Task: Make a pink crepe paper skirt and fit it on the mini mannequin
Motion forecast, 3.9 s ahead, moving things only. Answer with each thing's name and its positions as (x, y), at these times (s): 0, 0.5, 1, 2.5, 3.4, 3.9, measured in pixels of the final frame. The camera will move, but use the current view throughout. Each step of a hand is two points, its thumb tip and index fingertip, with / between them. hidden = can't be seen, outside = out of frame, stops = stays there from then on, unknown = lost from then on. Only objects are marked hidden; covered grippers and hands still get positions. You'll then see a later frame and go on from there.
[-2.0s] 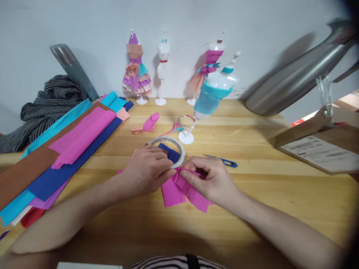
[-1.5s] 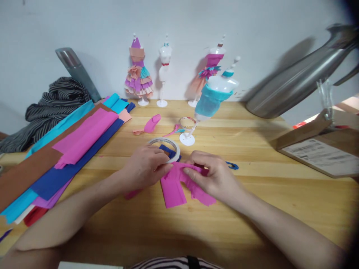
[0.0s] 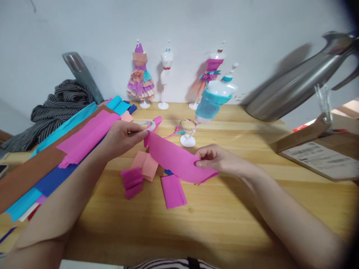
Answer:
white tape roll: (144, 126) (142, 126) (163, 141) (165, 149) (170, 156) (173, 158)
long pink crepe paper strip: (178, 160) (185, 146) (181, 157) (182, 175) (193, 194) (191, 191)
left hand: (148, 132)/(142, 141) (146, 133)/(140, 141) (166, 151)/(158, 162) (174, 162)/(161, 172) (177, 169)/(163, 178) (180, 172)/(167, 179)
right hand: (192, 165)/(195, 167) (200, 147)/(205, 153) (189, 156)/(186, 145) (187, 173)/(191, 176) (182, 176)/(179, 182) (184, 173)/(188, 179)

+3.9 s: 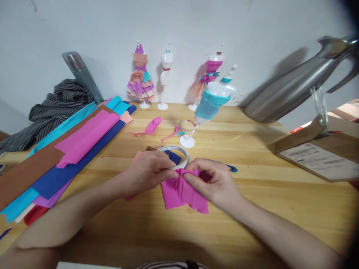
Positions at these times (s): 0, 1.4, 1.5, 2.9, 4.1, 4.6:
right hand: (183, 173)/(187, 179) (178, 175)/(196, 177) (177, 172)/(194, 174) (184, 169)/(187, 176) (181, 171)/(183, 176) (181, 170)/(187, 173)

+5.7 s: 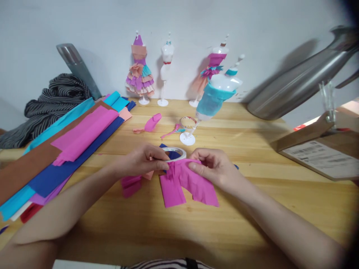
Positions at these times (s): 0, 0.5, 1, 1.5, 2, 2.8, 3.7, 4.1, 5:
white tape roll: (172, 154) (173, 156) (174, 156) (173, 157) (173, 158) (174, 161) (173, 147) (172, 149) (174, 152)
long pink crepe paper strip: (194, 179) (195, 185) (195, 186) (195, 185) (192, 183) (192, 189) (190, 176) (190, 178) (190, 184)
left hand: (172, 167)/(168, 172) (174, 170)/(170, 174) (176, 171)/(169, 177) (174, 170)/(169, 174) (172, 167)/(165, 174) (174, 166)/(174, 163) (172, 149)/(164, 159) (166, 137)/(160, 150) (174, 157)/(165, 166)
right hand: (185, 164)/(194, 169) (182, 171)/(185, 179) (183, 168)/(190, 179) (183, 167)/(191, 177) (187, 158)/(180, 158) (185, 159)/(187, 173) (187, 153)/(187, 166) (186, 156)/(189, 168) (182, 159)/(189, 171)

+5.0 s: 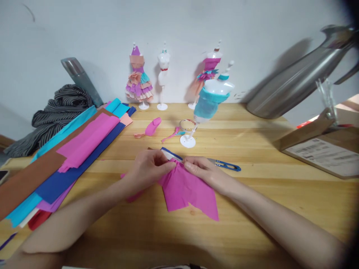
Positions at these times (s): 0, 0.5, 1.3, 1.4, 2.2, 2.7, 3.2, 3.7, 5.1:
white tape roll: (174, 155) (174, 156) (172, 164) (172, 166) (172, 166) (166, 155) (165, 155) (167, 157) (171, 160)
long pink crepe paper strip: (191, 187) (190, 187) (197, 193) (197, 193) (195, 194) (192, 186) (194, 184) (192, 188) (193, 189)
left hand: (174, 161)/(166, 169) (165, 157)/(159, 169) (180, 177)/(169, 181) (181, 179)/(165, 181) (175, 174)/(162, 179) (176, 171)/(168, 181) (171, 164)/(161, 176) (174, 166)/(159, 175) (177, 170)/(161, 180)
right hand: (181, 162)/(190, 174) (181, 162)/(190, 174) (181, 165)/(187, 177) (180, 166)/(186, 177) (180, 169)/(174, 170) (182, 184)/(177, 145) (183, 171)/(188, 176) (179, 176)/(181, 184) (181, 171)/(191, 178)

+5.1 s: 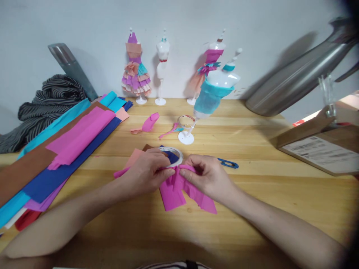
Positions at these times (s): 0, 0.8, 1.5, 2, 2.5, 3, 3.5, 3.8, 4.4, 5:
white tape roll: (168, 158) (169, 159) hidden hidden hidden (170, 156) (169, 155) (164, 148) (166, 150) (173, 156)
long pink crepe paper strip: (191, 188) (193, 190) (181, 178) (178, 180) (177, 178) (179, 167) (183, 179) (178, 174) (187, 182) (189, 183)
left hand: (175, 168)/(158, 178) (177, 172)/(161, 180) (174, 161)/(157, 172) (180, 160)/(159, 174) (175, 158)/(159, 174) (177, 178)/(155, 181) (173, 177)/(154, 180) (171, 163)/(151, 171) (176, 165)/(156, 177) (175, 164)/(165, 172)
right hand: (179, 169)/(189, 176) (177, 170)/(189, 175) (184, 163)/(186, 160) (179, 182)/(168, 186) (209, 187)/(192, 167) (193, 162)/(176, 135) (195, 165)/(180, 140) (185, 163)/(190, 159) (183, 171)/(187, 177) (180, 166)/(187, 173)

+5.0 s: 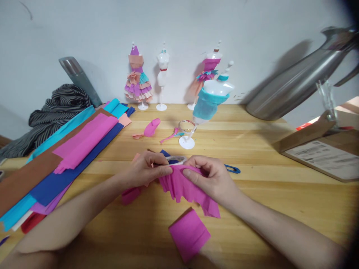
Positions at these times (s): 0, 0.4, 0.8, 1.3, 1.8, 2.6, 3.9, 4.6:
long pink crepe paper strip: (189, 188) (190, 189) (191, 192) (192, 194) (195, 194) (187, 187) (187, 183) (190, 182)
left hand: (175, 169)/(166, 177) (178, 175)/(161, 183) (180, 177)/(161, 184) (181, 178)/(158, 183) (179, 179)/(161, 183) (176, 174)/(158, 180) (173, 169)/(157, 176) (173, 170)/(158, 178)
right hand: (179, 171)/(187, 177) (182, 173)/(190, 180) (181, 172)/(191, 179) (182, 173)/(192, 179) (177, 174)/(194, 174) (185, 171)/(185, 176) (182, 163)/(196, 167) (180, 165)/(188, 170)

